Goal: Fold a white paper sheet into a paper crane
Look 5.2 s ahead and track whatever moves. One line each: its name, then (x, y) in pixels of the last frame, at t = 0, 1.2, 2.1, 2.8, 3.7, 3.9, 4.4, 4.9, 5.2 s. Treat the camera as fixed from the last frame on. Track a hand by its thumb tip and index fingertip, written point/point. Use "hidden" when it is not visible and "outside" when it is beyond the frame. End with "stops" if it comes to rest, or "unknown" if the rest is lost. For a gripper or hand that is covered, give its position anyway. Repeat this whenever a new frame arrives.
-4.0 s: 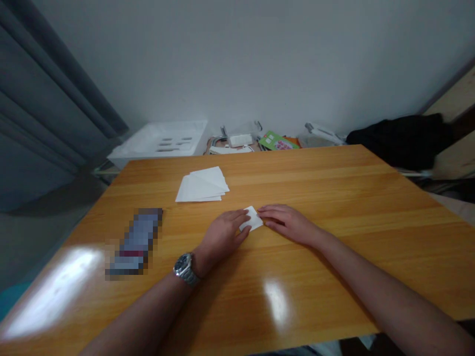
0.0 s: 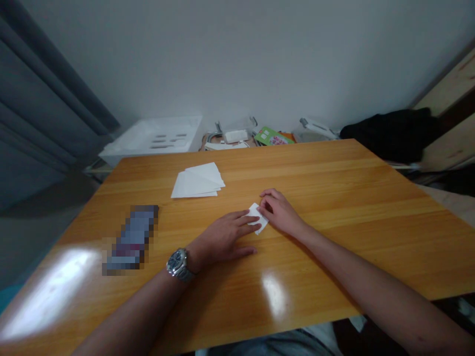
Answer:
small folded white paper: (258, 218) (258, 217) (256, 215) (251, 209) (249, 213) stops
left hand: (255, 252)/(263, 229) (253, 257)/(262, 234) (253, 252)/(262, 231) (250, 234)/(255, 215) (245, 225)/(248, 216) (246, 222)/(247, 217) (245, 223)/(246, 220) (244, 218)/(243, 217) (244, 217)/(243, 216)
right hand: (260, 208)/(264, 210) (261, 210)/(257, 197) (259, 210)/(258, 196) (260, 210)/(255, 199) (259, 219)/(250, 211) (256, 224)/(249, 217) (257, 220)/(250, 217) stops

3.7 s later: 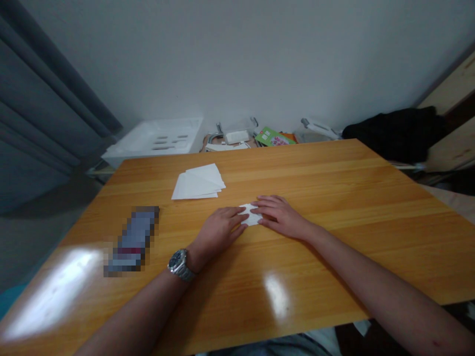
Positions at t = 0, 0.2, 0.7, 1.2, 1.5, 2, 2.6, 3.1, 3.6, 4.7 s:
left hand: (246, 226)/(249, 217) (246, 223)/(248, 219) (246, 224)/(247, 221) (245, 220)/(244, 218) (245, 218)/(244, 218) (245, 218)/(247, 216) (249, 228)/(252, 218) (251, 234)/(254, 218) (255, 239)/(258, 221) (258, 242)/(261, 221)

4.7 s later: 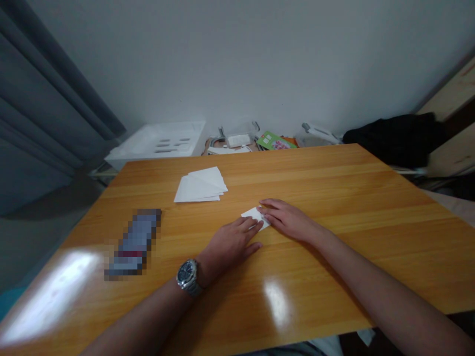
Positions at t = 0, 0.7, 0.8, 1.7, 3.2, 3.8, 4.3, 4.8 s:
left hand: (260, 246)/(264, 225) (261, 246)/(264, 226) (261, 247)/(264, 225) (261, 249)/(264, 227) (258, 246)/(260, 226) (251, 238)/(255, 224) (249, 233)/(254, 226) (248, 228)/(253, 222)
right hand: (267, 217)/(258, 211) (267, 221)/(258, 214) (268, 221)/(258, 214) (265, 215)/(257, 205) (266, 214)/(256, 204) (265, 221)/(256, 211) (263, 225)/(257, 220) (262, 227)/(256, 218)

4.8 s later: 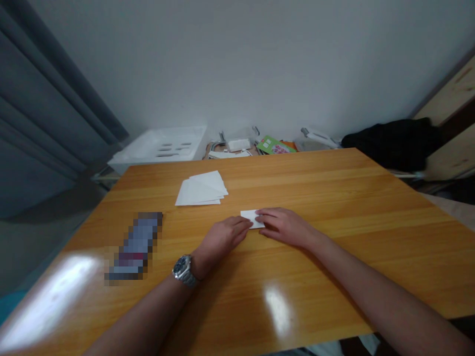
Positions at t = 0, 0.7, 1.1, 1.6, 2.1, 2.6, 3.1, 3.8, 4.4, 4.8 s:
left hand: (248, 231)/(253, 225) (247, 225)/(251, 213) (256, 241)/(263, 223) (256, 239)/(260, 222) (251, 234)/(256, 224) (253, 240)/(255, 228) (260, 247)/(262, 232) (259, 244)/(263, 230) (260, 248)/(264, 231) (260, 250)/(264, 236)
right hand: (262, 231)/(257, 221) (266, 215)/(261, 209) (265, 217)/(260, 212) (270, 221)/(256, 221) (267, 226)/(258, 223) (266, 225)/(261, 225) (267, 219)/(262, 220) (262, 217)/(263, 216) stops

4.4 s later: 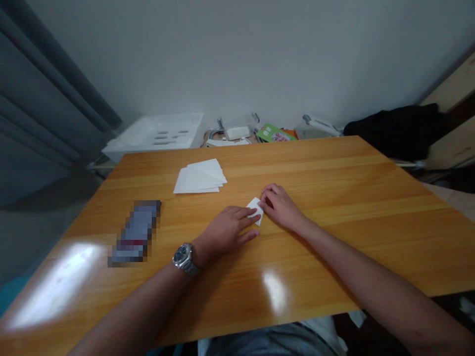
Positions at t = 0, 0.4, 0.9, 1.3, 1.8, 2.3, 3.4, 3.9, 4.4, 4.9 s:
left hand: (257, 234)/(261, 218) (257, 236)/(262, 223) (255, 241)/(263, 228) (258, 245)/(266, 224) (257, 242)/(264, 224) (256, 243)/(264, 224) (257, 238)/(265, 217) (250, 225)/(252, 207) (251, 222)/(252, 209) (250, 216)/(248, 214)
right hand: (260, 203)/(262, 205) (260, 203)/(262, 204) (260, 202)/(263, 204) (261, 202)/(261, 203) (262, 206)/(263, 197) (264, 202)/(265, 195) (261, 208)/(257, 206) (263, 210)/(256, 208) (260, 218)/(255, 209) (258, 216)/(255, 218)

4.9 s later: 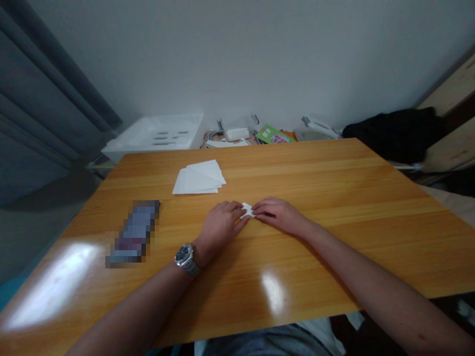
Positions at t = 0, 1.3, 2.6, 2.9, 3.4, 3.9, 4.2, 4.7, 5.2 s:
left hand: (248, 217)/(247, 215) (247, 216)/(248, 216) (249, 227)/(258, 218) (249, 227)/(257, 218) (255, 233)/(259, 216) (256, 234)/(260, 215) (256, 234)/(260, 217) (255, 234)/(260, 216) (253, 231)/(256, 209)
right hand: (257, 217)/(253, 219) (257, 216)/(252, 218) (264, 212)/(256, 207) (267, 212)/(257, 208) (268, 209)/(259, 207) (268, 208)/(260, 206) (268, 211)/(260, 208) (271, 205)/(263, 202) (268, 210)/(259, 206)

